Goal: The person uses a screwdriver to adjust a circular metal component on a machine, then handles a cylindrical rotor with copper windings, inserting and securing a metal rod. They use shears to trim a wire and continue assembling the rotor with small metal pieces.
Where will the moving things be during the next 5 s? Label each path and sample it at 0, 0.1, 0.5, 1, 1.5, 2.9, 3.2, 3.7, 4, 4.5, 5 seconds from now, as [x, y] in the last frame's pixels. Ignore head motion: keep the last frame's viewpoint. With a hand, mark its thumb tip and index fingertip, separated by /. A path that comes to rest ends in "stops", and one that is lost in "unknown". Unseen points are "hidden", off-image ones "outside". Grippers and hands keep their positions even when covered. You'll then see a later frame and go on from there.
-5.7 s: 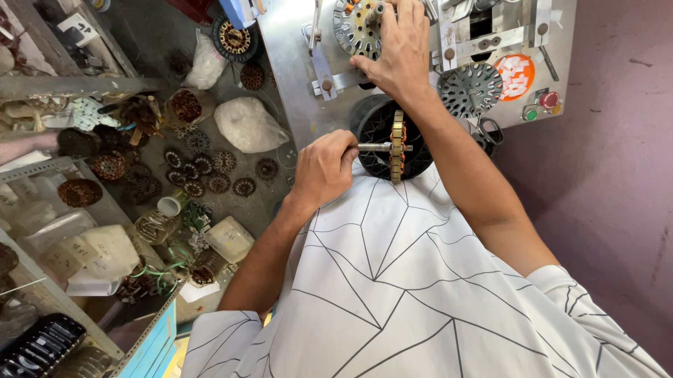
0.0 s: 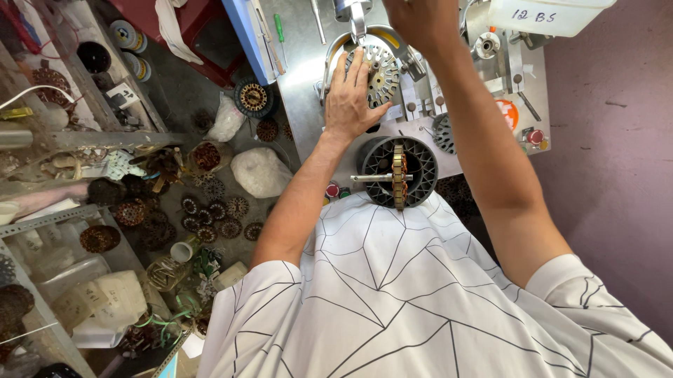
copper-wound rotor with shaft: [400, 176] [400, 176] [400, 176] [400, 176] [400, 176] [400, 170] [403, 170] [409, 172] [407, 190] [402, 180] [405, 175]
light silver slotted rotor disc: [373, 76] [372, 73] [366, 72] [362, 75] [368, 62] stops
black-handled shears: hidden hidden [479, 169] [479, 169] [479, 169] [477, 160] [474, 163] [467, 185] [469, 204] [470, 249] [455, 242]
left hand: [389, 105]/[366, 63] [388, 103]/[364, 60] [378, 106]/[355, 59] [337, 184]/[324, 179] [338, 194]/[327, 180] [388, 179]/[384, 156] [378, 175]/[378, 169] [381, 160]/[378, 147] [419, 170]/[411, 164] [412, 168]/[414, 164] [424, 156]/[422, 157]

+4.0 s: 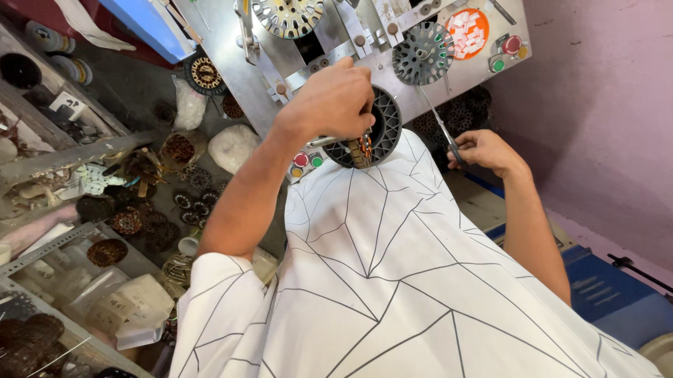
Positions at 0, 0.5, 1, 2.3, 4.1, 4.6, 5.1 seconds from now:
copper-wound rotor with shaft: [360, 147] [355, 136] [353, 131] [354, 130] [368, 119] stops
black-handled shears: [448, 139] [447, 192] [429, 189] [423, 184] [445, 161] [465, 146] [484, 132]
left hand: [366, 122]/[357, 117] [362, 120]/[366, 115] [370, 104]/[368, 105] [371, 103]/[368, 102] unknown
right hand: [451, 156]/[450, 153] [473, 235]/[456, 220] [449, 214]/[440, 212] [443, 209]/[437, 207] [449, 184]/[449, 187] unknown

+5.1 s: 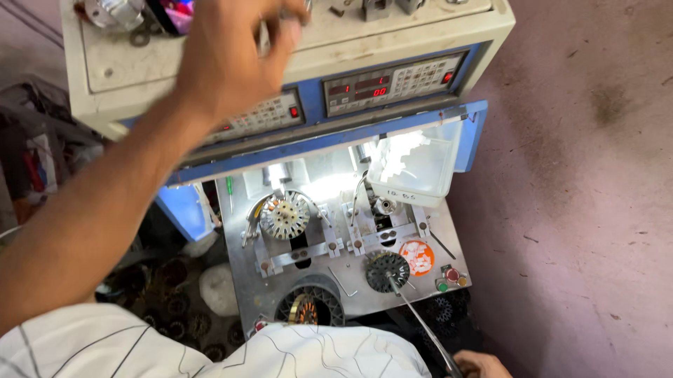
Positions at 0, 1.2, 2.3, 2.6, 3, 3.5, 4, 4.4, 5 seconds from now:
copper-wound rotor with shaft: [304, 312] [268, 306] [268, 305] [275, 308] [277, 311] [288, 306] [365, 250] [397, 215] [391, 199]
dark gray unwound rotor with shaft: [387, 272] [387, 272] [359, 262] [365, 264] [364, 268] [359, 268] [385, 267] [454, 303] [445, 296]
black-handled shears: [436, 342] [339, 264] [357, 275] stops
left hand: [283, 93]/[284, 82] [263, 309]/[266, 301] [283, 340]/[263, 283] [287, 350]/[264, 282] [287, 349]/[266, 286] [295, 345]/[279, 277] [373, 288]/[352, 226] [413, 242]/[393, 197] [398, 224]/[394, 193]
right hand: [432, 360]/[439, 354] [342, 291]/[340, 282] [399, 270]/[399, 264] [404, 267]/[407, 257] [395, 270]/[398, 260] [374, 278]/[381, 261] [406, 280]/[401, 276] [450, 329]/[451, 323] [445, 322]/[445, 317]

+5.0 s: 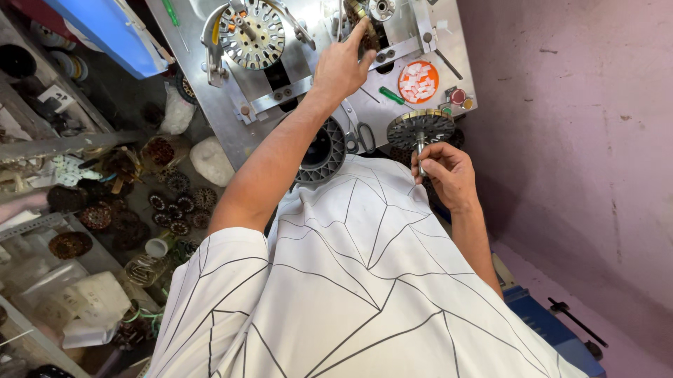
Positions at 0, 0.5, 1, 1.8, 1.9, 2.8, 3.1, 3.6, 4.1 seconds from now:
copper-wound rotor with shaft: [364, 26] [345, 38] stops
dark gray unwound rotor with shaft: [421, 129] [362, 136] [265, 156] [267, 160] [266, 164] [260, 161] stops
left hand: [371, 57]/[364, 12] [326, 102]/[320, 82] [203, 167]/[228, 126] [240, 158]/[245, 126] [246, 180]/[240, 132] [237, 184]/[231, 131] [237, 185]/[232, 132] [241, 184]/[232, 131] [241, 186]/[219, 133]
right hand: [422, 162]/[423, 156] [365, 180]/[364, 174] [246, 213]/[236, 203] [255, 212]/[254, 161] [266, 208]/[253, 166] unknown

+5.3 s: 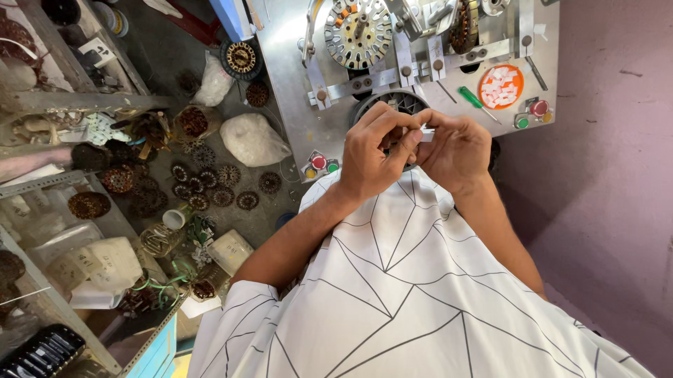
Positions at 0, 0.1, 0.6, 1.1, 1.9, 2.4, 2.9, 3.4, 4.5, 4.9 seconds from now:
light silver slotted rotor disc: [357, 34] [357, 34] [357, 34] [357, 44] [355, 36] [373, 22] stops
bunch of small white insulation pieces: [426, 134] [429, 136] [447, 157] [468, 159] [430, 119] [453, 136] [484, 157] hidden hidden hidden
single small white insulation piece: hidden hidden hidden hidden hidden [423, 115] [443, 137] [463, 150] [419, 165] [422, 137]
left hand: [418, 131]/[414, 127] [424, 140]/[419, 127] [345, 70]/[354, 76] [342, 64]/[347, 68] [340, 53]/[346, 57] [423, 126]/[418, 113] [438, 139]/[433, 135] [460, 154]/[457, 148] [413, 168]/[413, 165] [406, 145]/[406, 136]
right hand: [445, 119]/[418, 122] [446, 110]/[422, 125] [459, 115]/[463, 147] [466, 120]/[473, 151] [404, 110]/[411, 103] [436, 108]/[436, 107] [492, 106]/[484, 144] [477, 144]/[472, 146] [421, 171]/[427, 157] [430, 143]/[433, 131]

